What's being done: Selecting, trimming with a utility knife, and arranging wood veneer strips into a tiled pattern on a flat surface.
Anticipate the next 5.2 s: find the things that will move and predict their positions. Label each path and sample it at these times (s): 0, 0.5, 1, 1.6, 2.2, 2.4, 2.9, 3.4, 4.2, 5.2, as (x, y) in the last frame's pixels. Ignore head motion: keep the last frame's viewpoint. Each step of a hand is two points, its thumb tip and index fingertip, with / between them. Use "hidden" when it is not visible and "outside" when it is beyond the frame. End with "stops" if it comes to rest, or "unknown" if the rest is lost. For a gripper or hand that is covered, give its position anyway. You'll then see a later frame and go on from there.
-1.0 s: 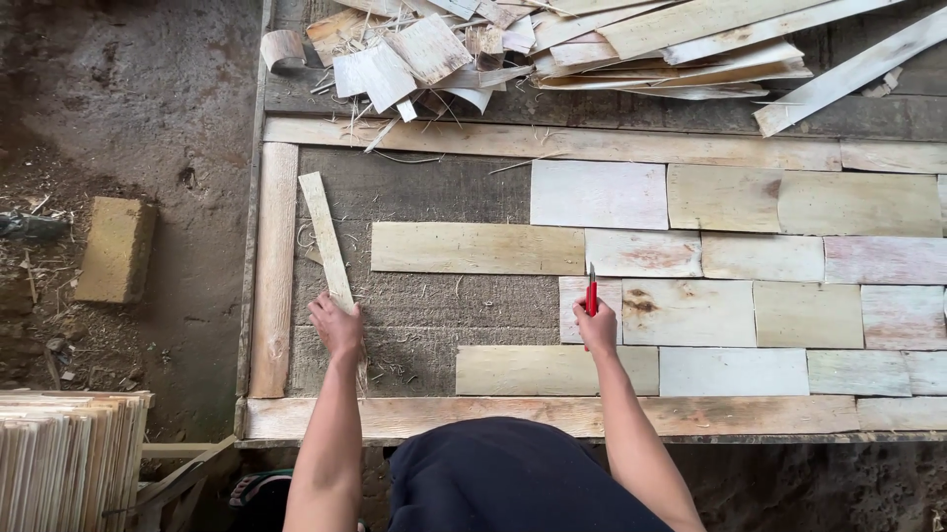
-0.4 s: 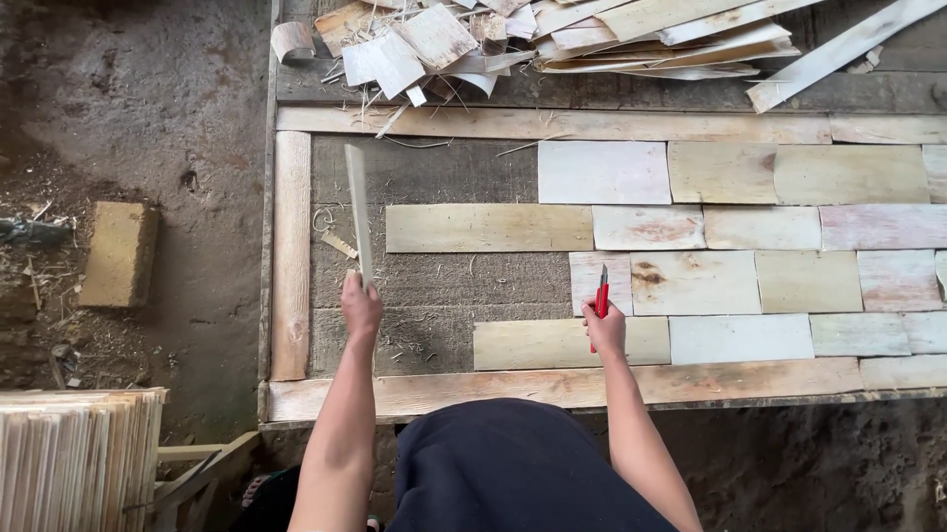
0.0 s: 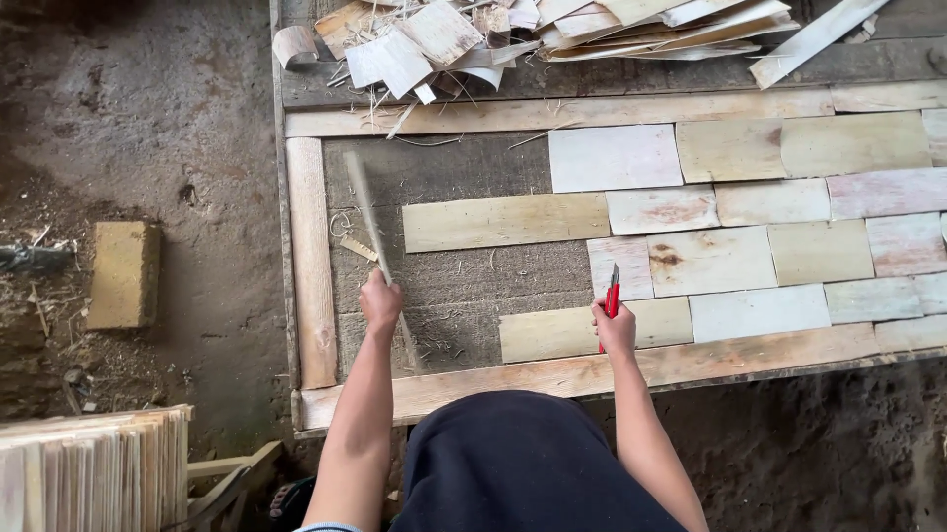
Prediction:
narrow veneer strip: (380, 259) (353, 219) (475, 266) (588, 333) (667, 301) (693, 266) (698, 203) (702, 222) (695, 235) (698, 216)
red utility knife: (611, 301) (601, 323) (603, 392) (688, 424) (721, 418) (742, 388) (812, 269) (832, 154) outside outside
left hand: (394, 286)/(388, 284) (378, 261)/(370, 259) (471, 307)/(474, 310) (590, 352)/(577, 339) (648, 322)/(653, 313) (683, 285)/(679, 268) (700, 206)/(706, 193) (682, 219)/(695, 200) (684, 231)/(687, 215) (702, 204)/(699, 206)
right hand: (591, 305)/(594, 302) (583, 324)/(583, 324) (588, 382)/(575, 396) (672, 420)/(678, 443) (708, 418)/(706, 428) (729, 388)/(724, 397) (799, 267)/(788, 276) (819, 152)/(810, 159) outside outside

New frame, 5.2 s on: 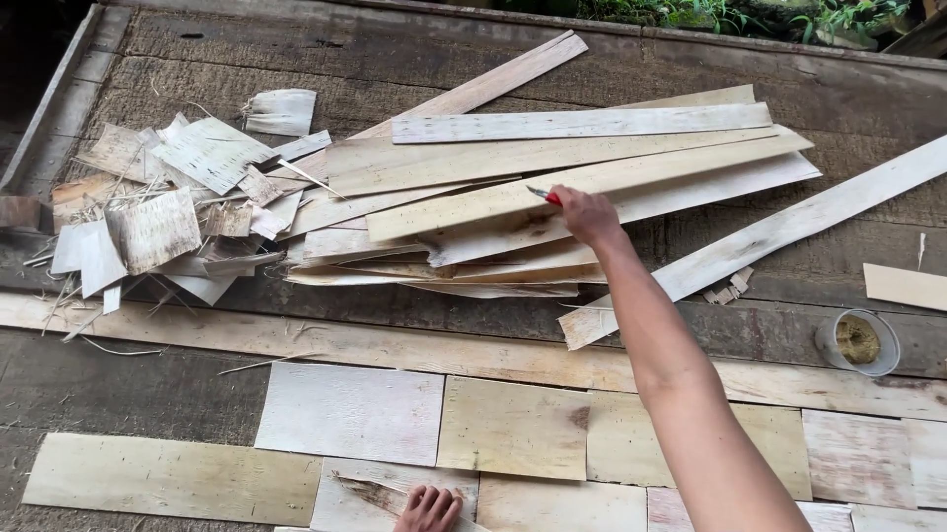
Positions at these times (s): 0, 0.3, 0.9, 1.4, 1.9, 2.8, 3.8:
red utility knife: (553, 198) (570, 164) (598, 220) (608, 226) (616, 183) (536, 263) (472, 274)
long tan veneer sheet: (586, 179) (585, 158) (577, 190) (577, 190) (577, 181) (543, 209) (543, 209)
long white veneer sheet with dark knot: (629, 205) (629, 205) (629, 205) (620, 213) (612, 185) (575, 183) (575, 183)
left hand: (452, 501)/(456, 497) (456, 505)/(457, 496) (460, 513)/(455, 494) (449, 503)/(455, 492) outside/(455, 496) (452, 522)/(456, 496) (447, 527)/(458, 499)
right hand: (559, 196)/(555, 204) (577, 164)/(571, 172) (617, 243)/(599, 221) (608, 229)/(610, 227) (614, 181)/(613, 182) (541, 270)/(526, 250) (464, 265)/(446, 249)

